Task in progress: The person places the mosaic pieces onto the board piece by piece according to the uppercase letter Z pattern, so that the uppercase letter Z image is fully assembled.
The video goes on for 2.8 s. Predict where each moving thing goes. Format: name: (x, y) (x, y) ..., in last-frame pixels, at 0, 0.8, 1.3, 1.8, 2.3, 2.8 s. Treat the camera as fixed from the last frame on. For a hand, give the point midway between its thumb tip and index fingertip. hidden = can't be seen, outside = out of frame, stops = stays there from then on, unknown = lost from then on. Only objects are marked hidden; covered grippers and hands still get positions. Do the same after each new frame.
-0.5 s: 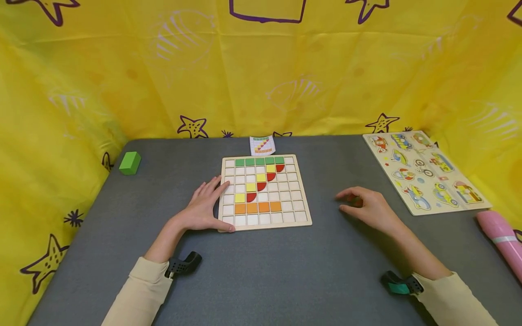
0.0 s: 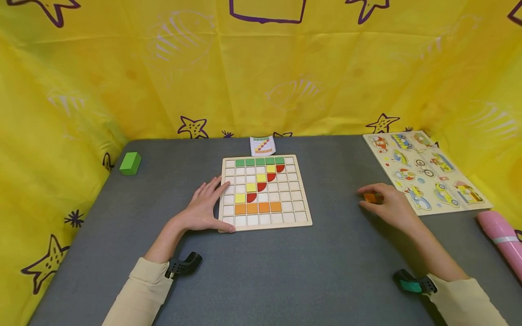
orange square mosaic tile: (370, 197) (363, 199) (335, 199) (309, 203) (295, 205) (287, 207)
right hand: (358, 198) (356, 198) (329, 199) (303, 204) (287, 207) (281, 209)

